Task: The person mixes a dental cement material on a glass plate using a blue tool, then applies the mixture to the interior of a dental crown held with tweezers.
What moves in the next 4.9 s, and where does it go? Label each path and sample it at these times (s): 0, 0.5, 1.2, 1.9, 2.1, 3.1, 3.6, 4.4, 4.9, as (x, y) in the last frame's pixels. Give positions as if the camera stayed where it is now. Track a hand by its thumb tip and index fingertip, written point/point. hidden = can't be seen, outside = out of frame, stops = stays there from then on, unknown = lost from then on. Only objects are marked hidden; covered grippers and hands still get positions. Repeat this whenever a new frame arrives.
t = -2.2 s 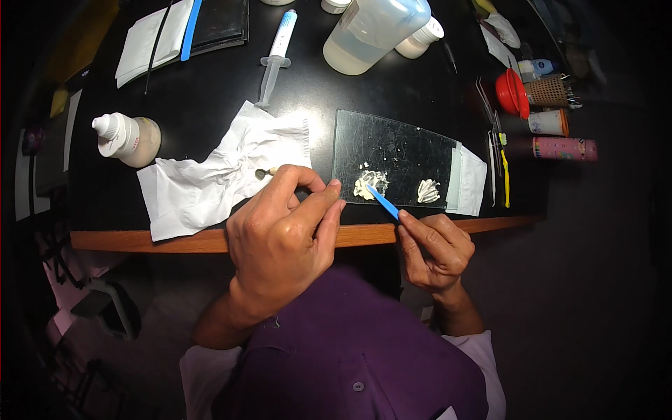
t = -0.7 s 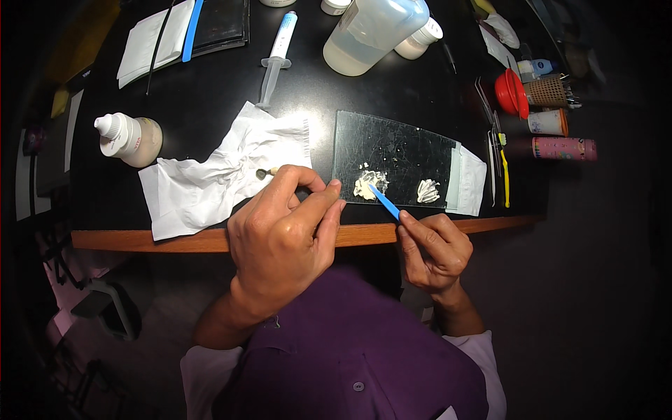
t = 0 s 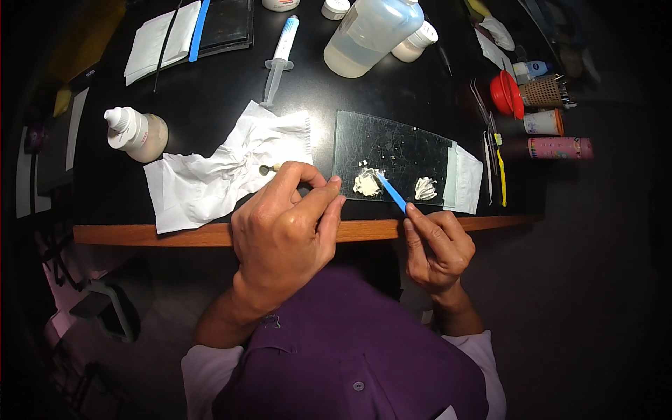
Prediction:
blue mixing spatula: (400, 202) (416, 201) (478, 234) (465, 240) (470, 242) (467, 234) (473, 233) (509, 249) (471, 163)
left hand: (335, 200)/(336, 181) (333, 207)/(340, 180) (431, 218)/(444, 208) (452, 200)/(451, 194) (454, 210)/(456, 202) (453, 206)/(458, 202) (461, 201)/(457, 198) (462, 204)/(456, 199) (356, 241)/(354, 241)
right hand: (403, 218)/(407, 203) (421, 215)/(420, 200) (480, 243)/(479, 228) (469, 248)/(465, 236) (472, 250)/(470, 240) (468, 240)/(466, 231) (472, 234)/(474, 224) (503, 258)/(507, 246) (477, 174)/(477, 175)

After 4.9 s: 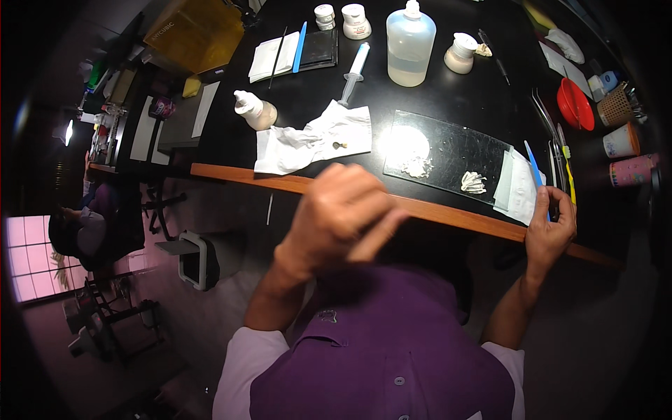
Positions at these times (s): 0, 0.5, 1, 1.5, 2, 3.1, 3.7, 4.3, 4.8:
small dental crown: (336, 145) (336, 145) (336, 145) (336, 145) (336, 145) (305, 125) (345, 123) (345, 122) (358, 135)
metal locking tweezers: (561, 170) (561, 170) (561, 170) (561, 170) (561, 170) (561, 170) (565, 167) (506, 136) (406, 147)
small plaster tooth model: (484, 50) (484, 50) (484, 50) (493, 70) (501, 91) (494, 95) stops
left hand: (398, 214)/(394, 210) (332, 151)/(335, 138) (328, 153)/(329, 143) (336, 154)/(335, 143) (323, 160)/(323, 138) (296, 126)/(302, 111) (334, 131)/(346, 115) (344, 135)/(349, 112) (363, 151)/(363, 122)
right hand: (546, 190)/(547, 192) (537, 192)/(539, 192) (529, 111)/(524, 81) (500, 60)/(474, 22) (515, 98)/(494, 46) (578, 175)/(578, 172) (568, 181)/(572, 182) (516, 156)/(514, 147) (400, 149)/(414, 155)

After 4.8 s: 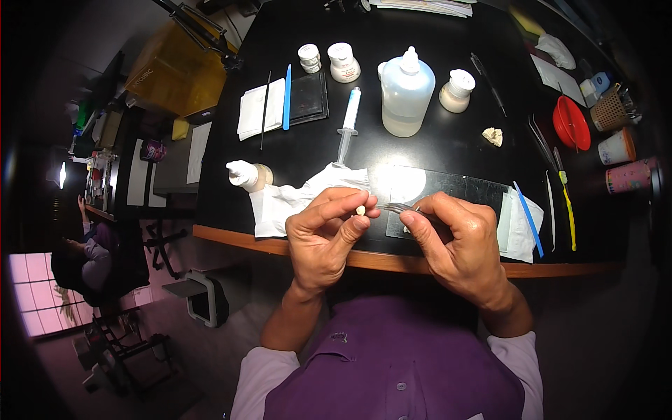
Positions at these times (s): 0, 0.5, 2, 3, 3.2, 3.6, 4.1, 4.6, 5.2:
small dental crown: (360, 210) (347, 215) (360, 230) (361, 232) (355, 236) (367, 222) (383, 223) (315, 207) (334, 69)
metal locking tweezers: (407, 209) (405, 213) (393, 229) (393, 233) (390, 233) (402, 224) (414, 226) (340, 226) (331, 98)
left hand: (366, 222)/(364, 194) (350, 225)/(349, 195) (363, 241)/(363, 213) (365, 241)/(365, 215) (356, 243)/(355, 217) (370, 235)/(363, 197) (398, 238)/(393, 195) (329, 224)/(343, 221) (335, 111)/(348, 105)
right hand: (402, 218)/(416, 219) (402, 223)/(416, 223) (399, 238)/(404, 230) (400, 244)/(407, 232) (392, 245)/(403, 239) (408, 240)/(410, 215) (417, 236)/(429, 198) (510, 224)/(513, 201) (458, 161)/(471, 119)

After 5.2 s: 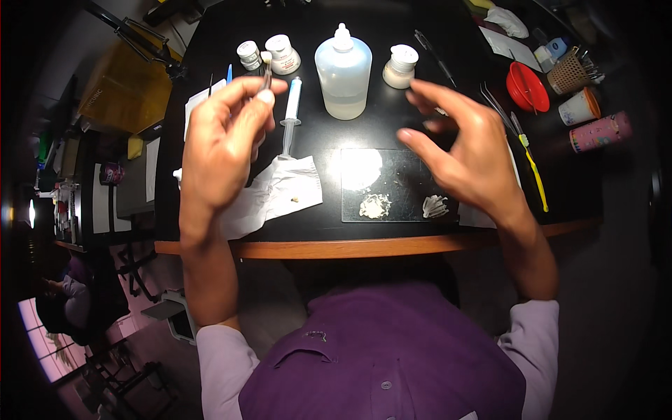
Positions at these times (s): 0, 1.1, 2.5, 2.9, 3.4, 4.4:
small dental crown: (267, 57) hidden hidden (251, 57) (259, 72) (315, 168)
metal locking tweezers: (266, 86) (243, 101) (266, 78) (249, 85) (258, 100) (298, 196)
large translucent squeeze bottle: (343, 75) (435, 180) (377, 73) (360, 74) stops
white dental carving tool: (516, 171) (516, 171) (516, 171) (516, 171) (525, 160) (444, 232)
left hand: (270, 99)/(285, 92) (263, 76)/(271, 76) (273, 84)/(274, 77) (259, 90)/(266, 81) (270, 104)/(273, 91) (307, 197)/(309, 172)
right hand: (408, 134)/(417, 89) (449, 182)/(418, 166) (367, 84)/(385, 46) (511, 95)/(513, 88) (526, 177)/(530, 178) (434, 252)/(433, 225)

